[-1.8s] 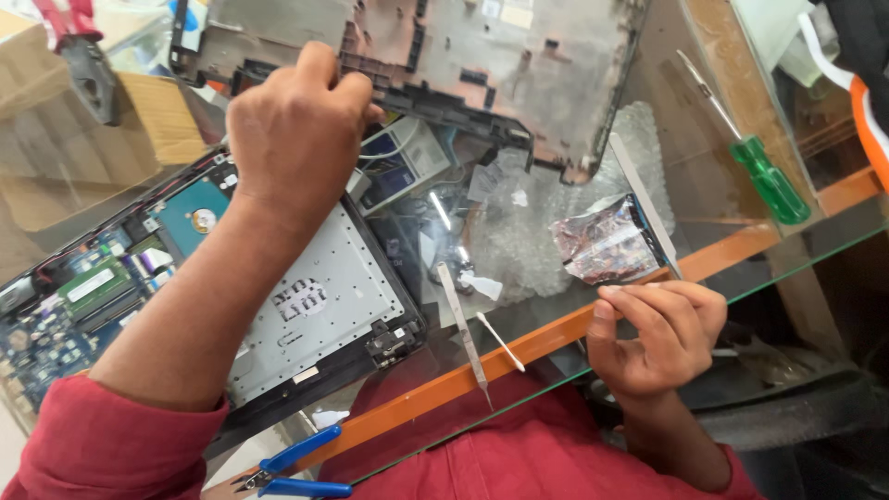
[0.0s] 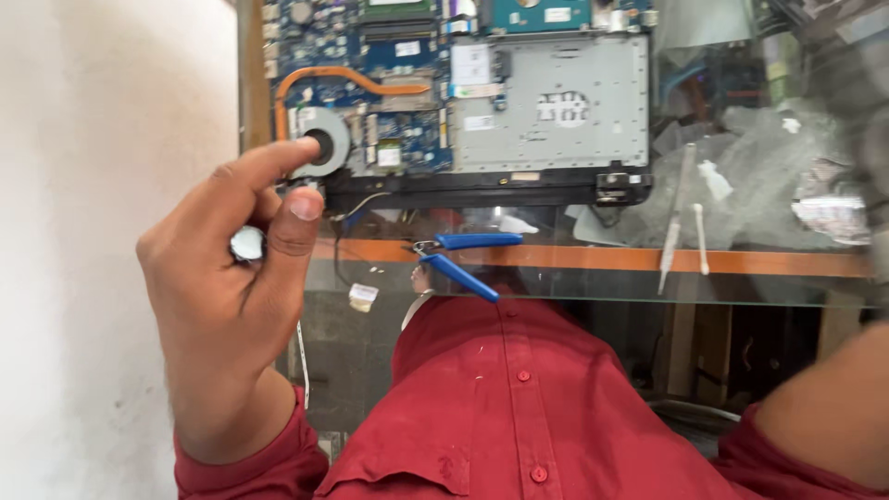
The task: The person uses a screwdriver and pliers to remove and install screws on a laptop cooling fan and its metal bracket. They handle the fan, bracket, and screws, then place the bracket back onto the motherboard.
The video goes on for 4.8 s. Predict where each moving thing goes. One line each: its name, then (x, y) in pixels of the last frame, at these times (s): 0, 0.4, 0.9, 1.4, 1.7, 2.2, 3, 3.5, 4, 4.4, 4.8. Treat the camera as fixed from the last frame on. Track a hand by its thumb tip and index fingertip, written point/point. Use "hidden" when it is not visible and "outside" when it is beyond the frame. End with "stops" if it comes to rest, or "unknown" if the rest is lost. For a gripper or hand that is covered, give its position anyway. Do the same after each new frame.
grey laptop chassis frame bracket: hidden (532, 161) (520, 150) (496, 135) (433, 126) stops
blue precision screwdriver: (247, 244) (147, 260) (168, 249) (317, 123) (611, 110) (797, 242) (579, 245) (460, 246) (397, 217) (382, 214) (365, 207)
left hand: (317, 186)/(298, 148) (166, 259)/(170, 186) (171, 247)/(202, 212) (358, 139)/(348, 97) (535, 124)/(563, 64) (156, 136)/(156, 102) (423, 350)/(393, 336) (357, 220)/(341, 197) (350, 217)/(350, 213) (355, 223)/(349, 228) (355, 218)/(355, 213)

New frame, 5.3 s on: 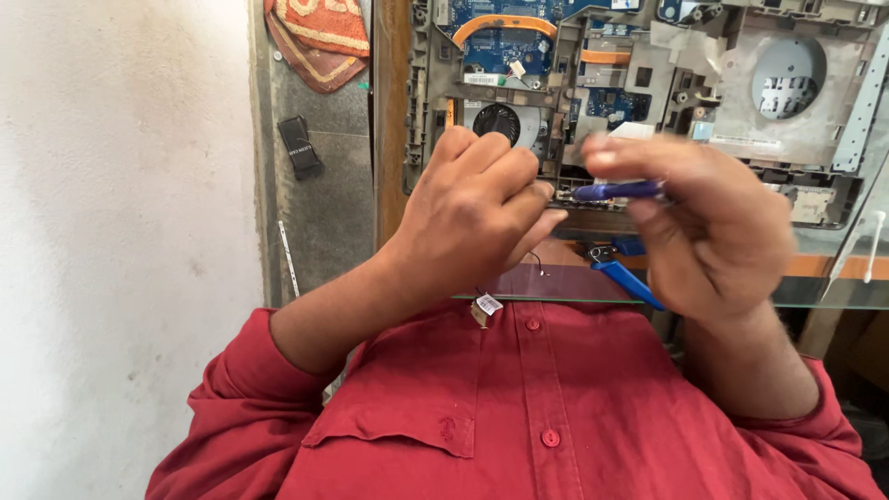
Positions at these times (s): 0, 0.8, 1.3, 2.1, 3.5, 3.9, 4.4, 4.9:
blue precision screwdriver: (614, 190) (608, 203) (844, 199) (684, 201) hidden hidden hidden hidden
left hand: (558, 216)/(537, 201) (549, 207)/(543, 195) (556, 208)/(550, 208) (539, 184)/(543, 173) (537, 224)/(535, 224) (537, 218)/(531, 222) (523, 223)/(536, 212) (527, 223)/(533, 216)
right hand: (609, 222)/(632, 188) (596, 208)/(634, 177) (844, 191)/(881, 170) (672, 201)/(659, 171) (614, 176)/(606, 172) (600, 183)/(591, 170) (630, 165)/(573, 175) (610, 171)/(594, 163)

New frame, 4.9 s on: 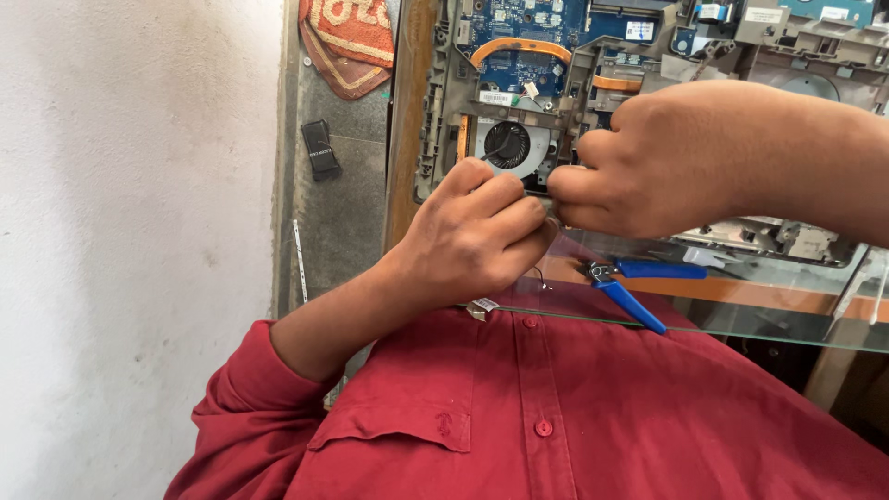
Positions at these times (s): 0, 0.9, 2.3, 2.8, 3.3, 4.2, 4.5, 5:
grey laptop chassis frame bracket: (660, 108) (668, 128) hidden hidden hidden hidden hidden hidden
blue precision screwdriver: hidden (776, 142) hidden hidden hidden (501, 353) (512, 289) (447, 267)
left hand: (532, 234)/(539, 228) (570, 217)/(573, 202) (613, 192)/(605, 185) (494, 179)/(486, 170) (477, 257)/(482, 254) (429, 298)/(443, 278) (424, 236)/(416, 205) (422, 223)/(423, 189)
right hand: (616, 194)/(602, 185) (682, 189)/(692, 159) unknown

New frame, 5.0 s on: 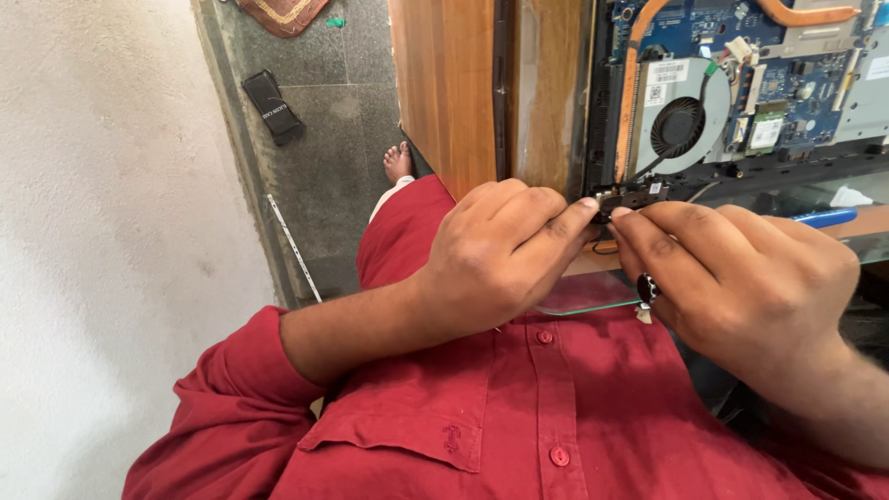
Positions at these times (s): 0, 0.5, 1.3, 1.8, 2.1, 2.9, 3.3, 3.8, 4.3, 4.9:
blue precision screwdriver: (649, 289) (720, 273) (714, 284) (704, 284) (702, 265) (690, 261) (699, 255) (693, 248) (700, 263) (702, 271)
left hand: (582, 233)/(593, 198) (590, 239)/(590, 208) (573, 245)/(604, 219) (577, 241)/(601, 219) (581, 246)/(604, 221) (571, 253)/(601, 223) (595, 239)/(616, 192) (596, 241)/(606, 189) (585, 236)/(601, 191) (588, 234)/(603, 192)
right hand: (626, 227)/(636, 222) (680, 236)/(694, 195) (704, 317)/(809, 318) (695, 310)/(777, 316) (681, 275)/(753, 280) (676, 247)/(732, 253) (648, 229)/(746, 226) (656, 232)/(761, 238) (655, 235)/(734, 260) (637, 233)/(748, 276)

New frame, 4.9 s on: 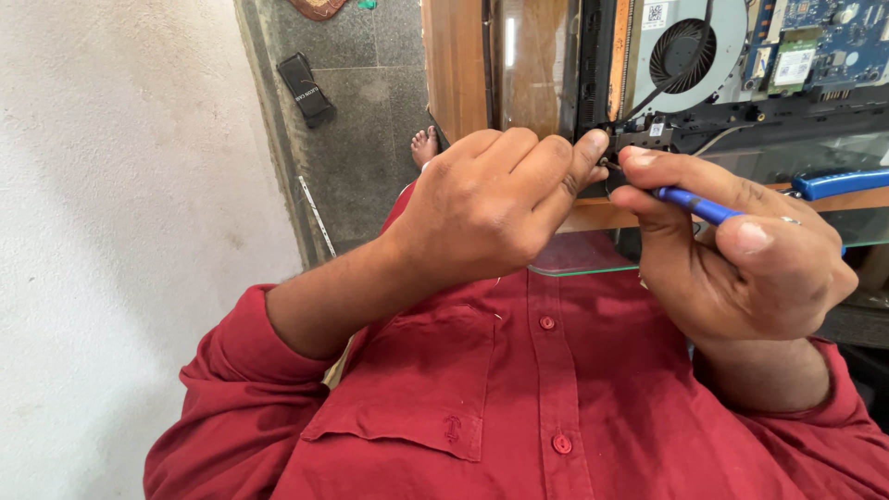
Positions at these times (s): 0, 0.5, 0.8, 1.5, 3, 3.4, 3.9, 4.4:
blue precision screwdriver: (697, 206) (687, 214) (680, 217) (860, 282) hidden (721, 362) (808, 452) (820, 475)
small white cap of screws: hidden hidden hidden hidden hidden (690, 310) (753, 386) (771, 413)
left hand: (582, 179)/(597, 128) (573, 172)/(602, 126) (569, 177)/(589, 133) (549, 222)/(528, 218) (617, 238)/(613, 225) (684, 300)/(711, 270) (742, 380)/(771, 348) (759, 413)/(788, 371)
right hand: (634, 176)/(739, 193) (609, 192)/(710, 192) (620, 202)/(710, 212) outside/(880, 269) unknown

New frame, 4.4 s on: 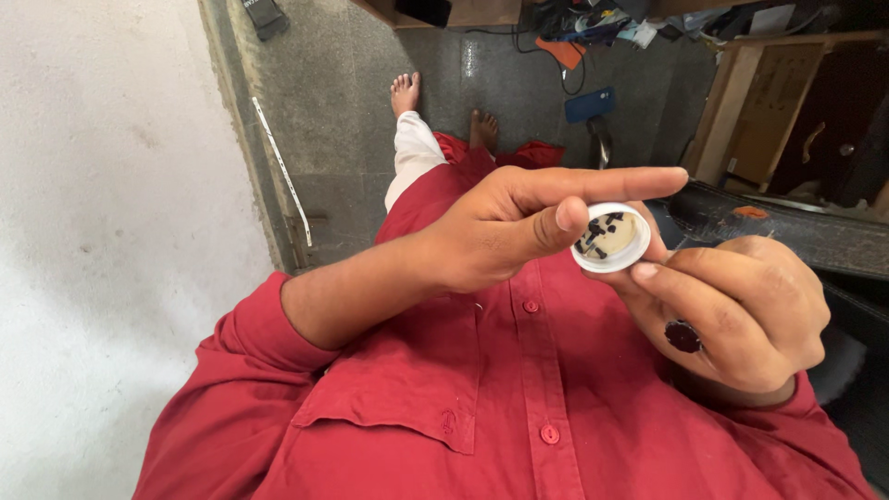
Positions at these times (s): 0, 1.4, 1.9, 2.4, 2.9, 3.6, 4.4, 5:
blue precision screwdriver: (682, 336) (650, 293) (653, 264) (642, 255) (680, 227) (636, 250) (648, 210) (311, 45)
small white cap of screws: (610, 236) (603, 217) (594, 209) (589, 210) (538, 123) hidden hidden hidden
left hand: (574, 216)/(651, 190) (580, 198)/(632, 173) (577, 207)/(611, 167) (569, 195)/(610, 169) (546, 134)/(558, 82) outside (547, 166)/(544, 138) outside
right hand: (599, 258)/(649, 262) (598, 243)/(618, 227) (588, 244)/(599, 221) (587, 243)/(603, 229) (620, 196)/(629, 195) (594, 224)/(605, 224) (593, 202)/(590, 197) (233, 89)/(236, 81)

